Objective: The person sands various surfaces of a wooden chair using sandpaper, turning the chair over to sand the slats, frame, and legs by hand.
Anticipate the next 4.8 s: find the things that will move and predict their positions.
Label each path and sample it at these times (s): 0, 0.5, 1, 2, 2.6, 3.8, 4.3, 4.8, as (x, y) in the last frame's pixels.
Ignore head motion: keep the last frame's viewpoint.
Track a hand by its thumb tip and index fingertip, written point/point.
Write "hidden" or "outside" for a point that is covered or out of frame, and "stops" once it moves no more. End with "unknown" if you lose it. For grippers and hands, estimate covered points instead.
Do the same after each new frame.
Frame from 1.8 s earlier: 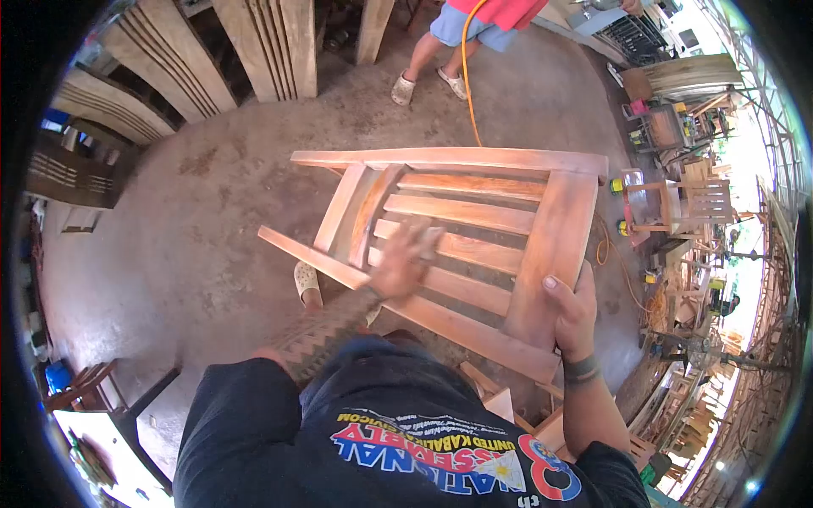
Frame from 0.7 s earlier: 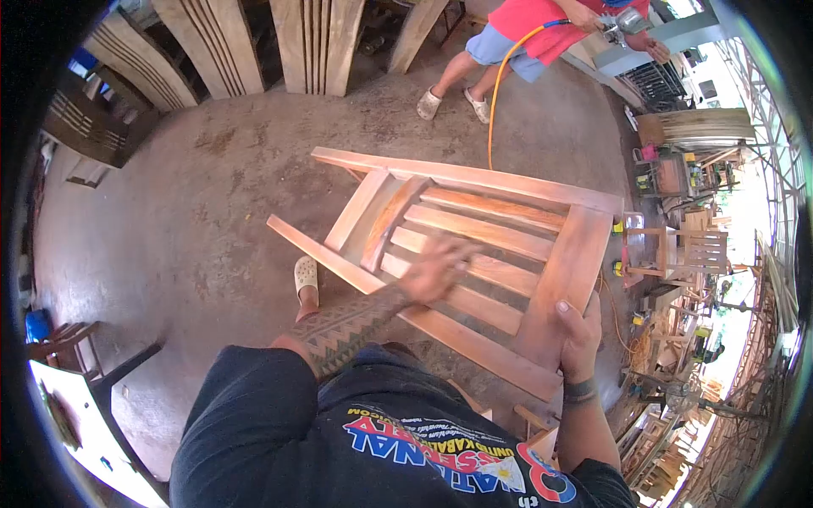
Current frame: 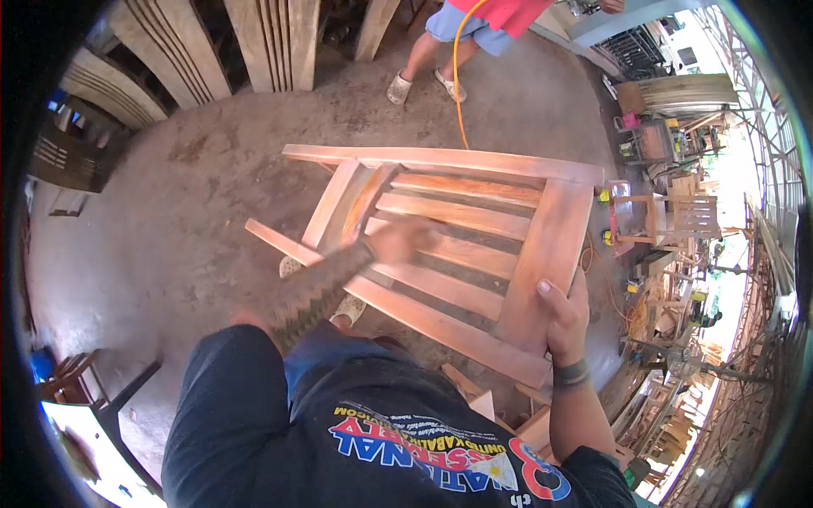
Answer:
wooden chair with slatted back: (428, 237) (434, 234) (431, 235) (425, 205) (423, 191) (449, 182) (442, 186) (427, 187)
folded piece of sandpaper: (426, 241) (491, 261) (442, 242) (427, 205) (498, 217) (516, 221) (473, 214) (499, 207)
left hand: (435, 241)/(443, 231) (481, 262)/(496, 245) (445, 247)/(455, 230) (423, 225)/(447, 205) (478, 222)/(499, 205) (496, 222)/(521, 205) (459, 222)/(483, 202) (488, 220)/(513, 207)
right hand: (548, 282)/(554, 258) (548, 284)/(552, 263) (548, 281)/(553, 259) (549, 274)/(555, 252) (547, 265)/(556, 251) (555, 258)/(558, 252) stops

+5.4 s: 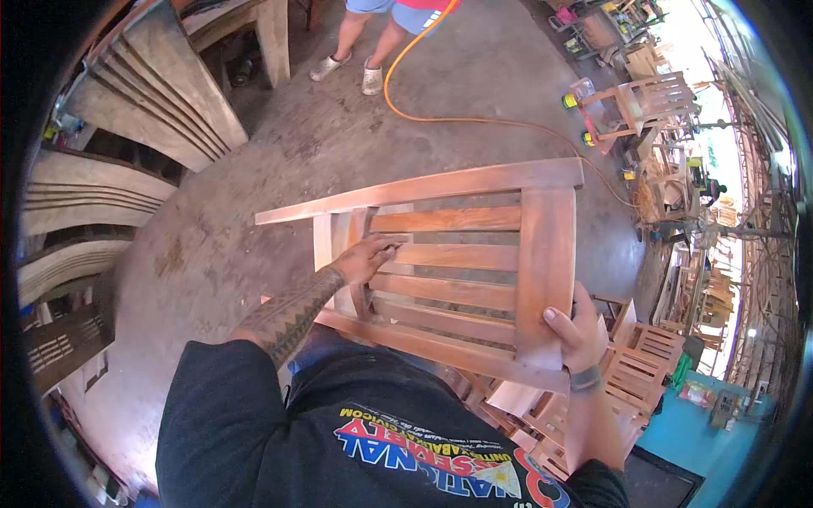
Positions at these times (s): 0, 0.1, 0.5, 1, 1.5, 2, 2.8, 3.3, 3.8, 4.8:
wooden chair with slatted back: (426, 269) (427, 270) (428, 272) (427, 271) (418, 271) (407, 272) (400, 269) (398, 269) (403, 270) (417, 275)
folded piece of sandpaper: (395, 243) (409, 245) (423, 246) (415, 248) (434, 216) (426, 223) (391, 216) (388, 218) (486, 219) (497, 215)
left hand: (401, 253)/(413, 238) (402, 255)/(415, 241) (418, 253)/(427, 241) (422, 257)/(427, 242) (450, 241)/(458, 212) (431, 243)/(438, 215) (395, 224)/(399, 208) (391, 223)/(397, 207) (475, 250)/(485, 216) (489, 235)/(506, 207)

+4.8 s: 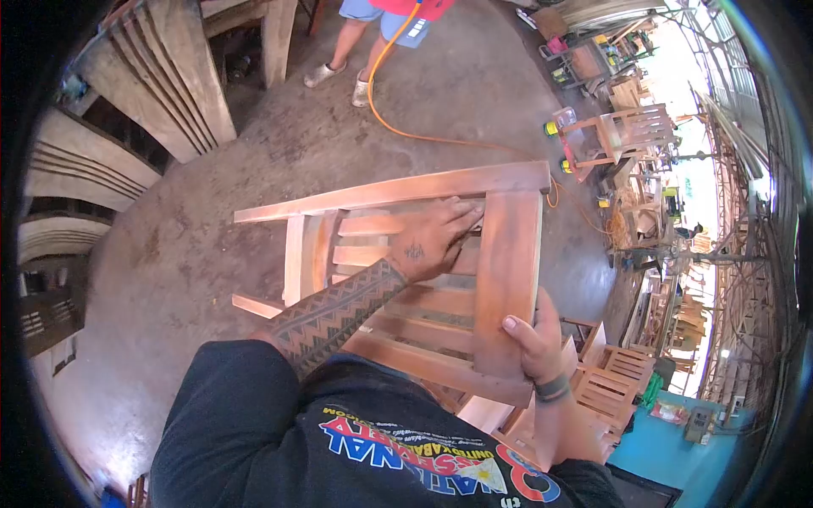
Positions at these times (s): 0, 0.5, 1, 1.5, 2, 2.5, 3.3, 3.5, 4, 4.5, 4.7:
wooden chair with slatted back: (394, 269) (402, 272) (408, 273) (411, 274) (406, 271) (400, 267) (385, 265) (384, 266) (395, 262) stops
folded piece of sandpaper: (473, 218) (459, 229) (460, 226) (480, 222) (453, 215) (476, 210) (387, 217) (399, 214) (387, 214) (377, 216) (366, 214)
left hand: (464, 237)/(481, 211) (455, 243)/(470, 221) (461, 244)/(473, 220) (474, 231)/(484, 215) (465, 219)/(471, 208) (476, 218)/(479, 212) (396, 219)/(398, 217) (398, 217)/(400, 216) (385, 218)/(392, 215) (381, 219)/(386, 216) (368, 216)/(369, 215)

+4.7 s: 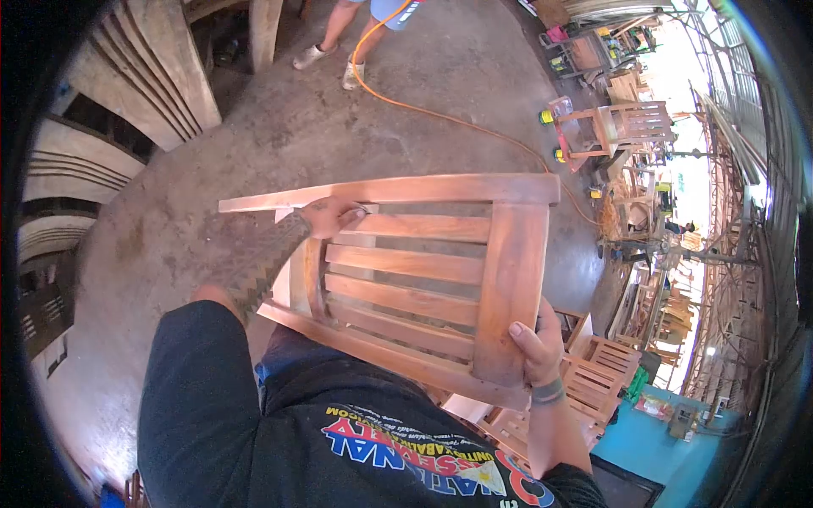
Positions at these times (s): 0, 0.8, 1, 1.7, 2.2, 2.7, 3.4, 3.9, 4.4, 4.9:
wooden chair with slatted back: (387, 273) (409, 293) (425, 318) (441, 357) (416, 372) (403, 382) (459, 357) (481, 362) (475, 338) (390, 294)
folded piece of sandpaper: (358, 211) (482, 205) (492, 203) (476, 183) (437, 308) (421, 374) hidden hidden (406, 363) (338, 267)
left hand: (361, 214)/(362, 211) (493, 204)/(488, 201) (501, 208)/(484, 207) (479, 204)/(456, 196) (441, 318)/(432, 309) (433, 385)/(423, 354) (470, 280)/(470, 253) (474, 197)/(472, 203) (406, 369)/(408, 346) (338, 277)/(333, 255)
right hand: (517, 325)/(517, 289) (511, 326)/(513, 292) (514, 329)/(531, 274) (512, 339)/(517, 279) (492, 345)/(493, 283) (482, 363)/(491, 294) (493, 346)/(515, 275) (517, 345)/(537, 271) (538, 333)/(539, 286) (541, 327)/(534, 273)

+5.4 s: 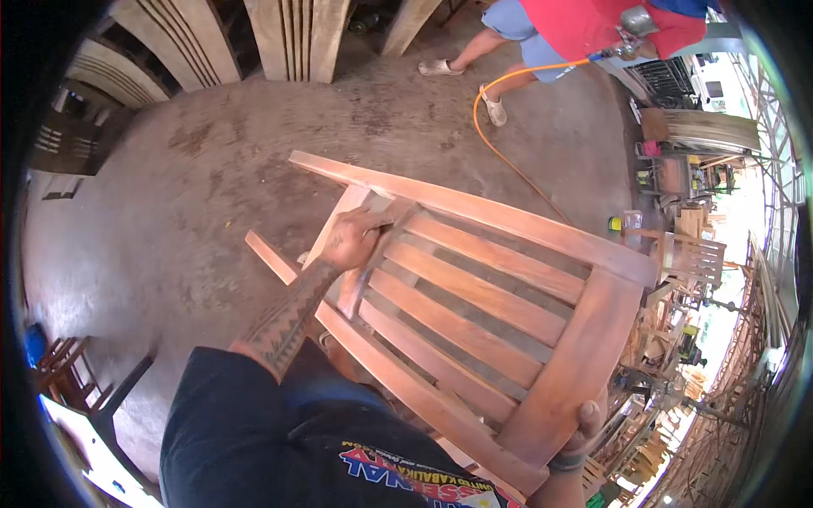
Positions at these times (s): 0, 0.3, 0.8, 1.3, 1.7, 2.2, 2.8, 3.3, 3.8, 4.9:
wooden chair with slatted back: (442, 290) (434, 287) (425, 277) (421, 277) (419, 280) (420, 285) (423, 311) (421, 303) (418, 296) (422, 285)
folded piece of sandpaper: (379, 229) (401, 208) (379, 234) (376, 233) (399, 218) (397, 225) (348, 303) (346, 300) (357, 270) (369, 262)
left hand: (376, 230)/(390, 218) (403, 214)/(411, 200) (387, 231)/(394, 215) (376, 246)/(385, 227) (390, 231)/(402, 214) (395, 241)/(400, 219) (338, 302)/(347, 294) (346, 305)/(350, 287) (362, 287)/(352, 262) (370, 285)/(361, 254)
right hand: (588, 407)/(591, 353) (582, 409)/(588, 359) (574, 395)/(591, 349) (580, 386)/(589, 351) (579, 387)/(587, 356) (581, 386)/(587, 352) (584, 391)/(587, 351) (584, 391)/(588, 352) (594, 386)/(587, 369) (588, 375)/(583, 359)

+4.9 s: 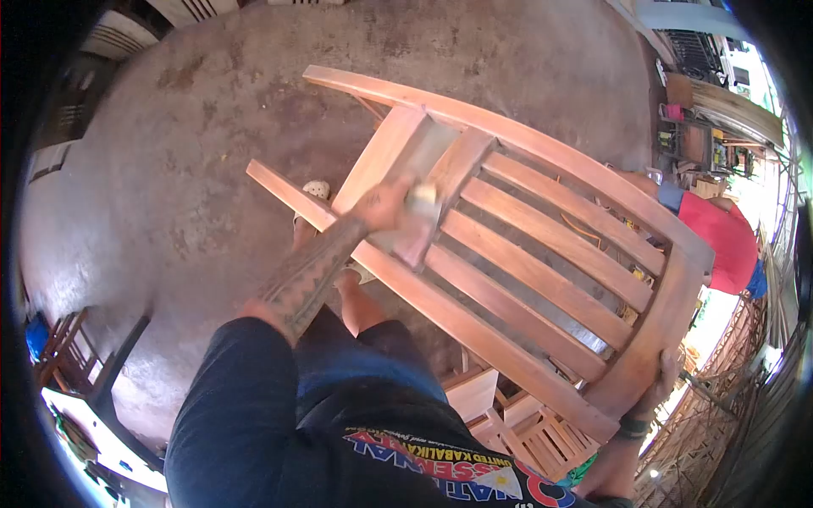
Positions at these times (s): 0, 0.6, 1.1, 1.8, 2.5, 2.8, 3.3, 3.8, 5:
wooden chair with slatted back: (489, 231) (491, 237) (509, 240) (527, 243) (563, 263) (587, 276) (610, 297) (667, 323) (634, 305)
folded piece of sandpaper: (423, 199) (465, 119) (404, 223) (417, 196) (401, 205) (452, 191) (481, 190) (430, 253) (501, 158)
left hand: (424, 229)/(411, 189) (477, 134)/(458, 112) (414, 213)/(411, 202) (425, 190)/(420, 182) (406, 202)/(400, 204) (451, 204)/(470, 191) (452, 193)/(466, 204) (420, 243)/(441, 261) (489, 154)/(498, 172)
right hand: (671, 354)/(662, 334) (670, 357)/(662, 338) (673, 359)/(667, 329) (682, 367)/(676, 333) (691, 373)/(684, 333) (684, 367)/(675, 337) (677, 360)/(670, 339) stops

